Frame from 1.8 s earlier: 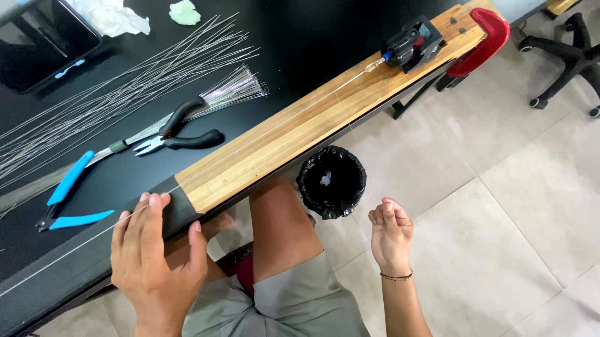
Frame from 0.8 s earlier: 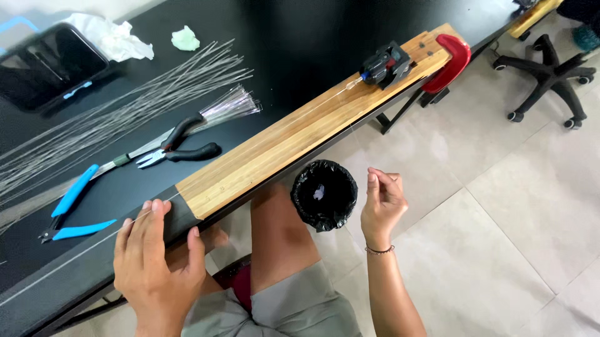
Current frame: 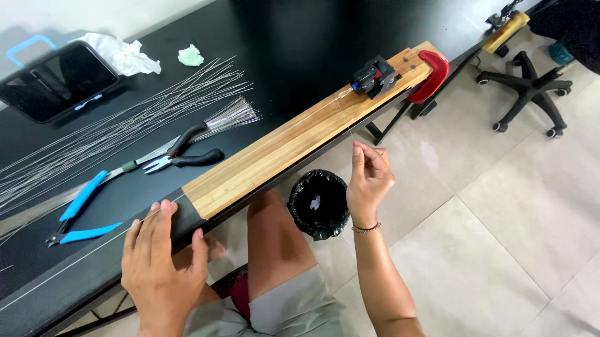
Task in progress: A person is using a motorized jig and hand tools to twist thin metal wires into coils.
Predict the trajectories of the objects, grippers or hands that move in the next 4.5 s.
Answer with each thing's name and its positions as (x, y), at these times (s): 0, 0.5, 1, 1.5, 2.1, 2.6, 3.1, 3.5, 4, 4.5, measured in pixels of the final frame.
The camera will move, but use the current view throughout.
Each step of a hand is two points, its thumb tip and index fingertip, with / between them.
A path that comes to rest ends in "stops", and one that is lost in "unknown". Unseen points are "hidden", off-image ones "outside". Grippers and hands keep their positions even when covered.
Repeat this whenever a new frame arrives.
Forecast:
blue-handled wire cutters: (75, 221) (75, 221) (51, 236) (320, 201) (344, 133) (352, 137) (335, 146) (60, 282) (21, 286) (44, 265)
twisted metal wire: (180, 197) (180, 197) (180, 197) (180, 197) (180, 197) (180, 197) (180, 197) (180, 197) (143, 245) (148, 234)
left hand: (193, 229)/(170, 206) (74, 313)/(66, 302) (69, 323)/(72, 316) (172, 201)/(172, 185) (332, 104)/(342, 106) (335, 108)/(347, 108) (291, 176)/(279, 125) outside outside/(26, 333) outside/(22, 303)
right hand: (358, 149)/(355, 144) (237, 134)/(248, 119) (35, 220)/(44, 215) (306, 205)/(303, 192) (341, 127)/(328, 131) (347, 123)/(344, 139) (343, 168)/(335, 120) (25, 317)/(51, 279) (5, 319)/(2, 275) (30, 300)/(30, 254)

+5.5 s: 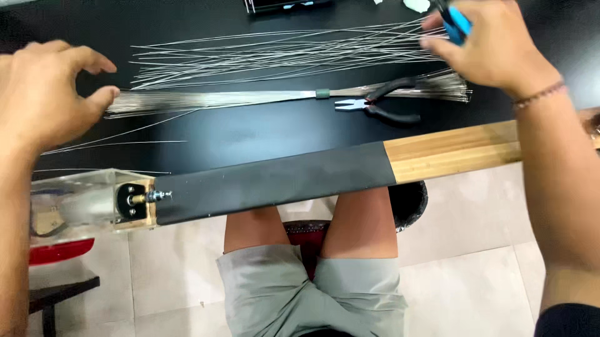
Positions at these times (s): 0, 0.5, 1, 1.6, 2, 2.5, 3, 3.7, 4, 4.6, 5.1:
blue-handled wire cutters: (454, 21) (408, 72) (343, 146) (178, 227) (189, 231) (267, 271) (453, 222) outside outside outside outside
left hand: (114, 90)/(111, 67) (114, 80)/(115, 70) (151, 210)/(153, 188) (144, 187)/(150, 191) (143, 192)/(144, 193) (177, 195)/(168, 179) unknown

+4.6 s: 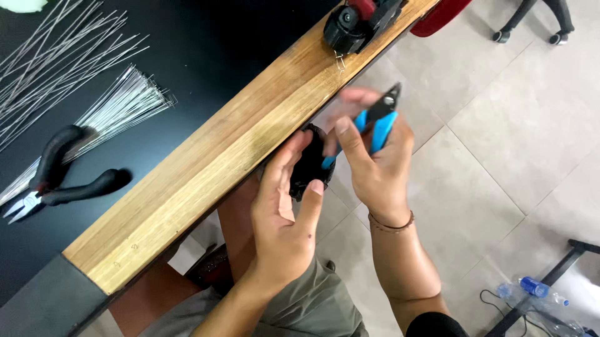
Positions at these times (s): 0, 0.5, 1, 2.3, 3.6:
blue-handled wire cutters: (373, 124) (426, 149) (388, 98) outside outside
black-handled pliers: (58, 183) (58, 183) (58, 183) (58, 183) (261, 43)
black swivel head with metal clip: (345, 33) (355, 37) (359, 39) hidden hidden
left hand: (319, 180)/(301, 137) (355, 96)/(364, 90) (359, 95)/(345, 105) outside (66, 125)/(73, 135)
right hand: (345, 114)/(352, 89) (394, 140)/(385, 137) (375, 106)/(386, 91) outside (227, 65)/(222, 37)

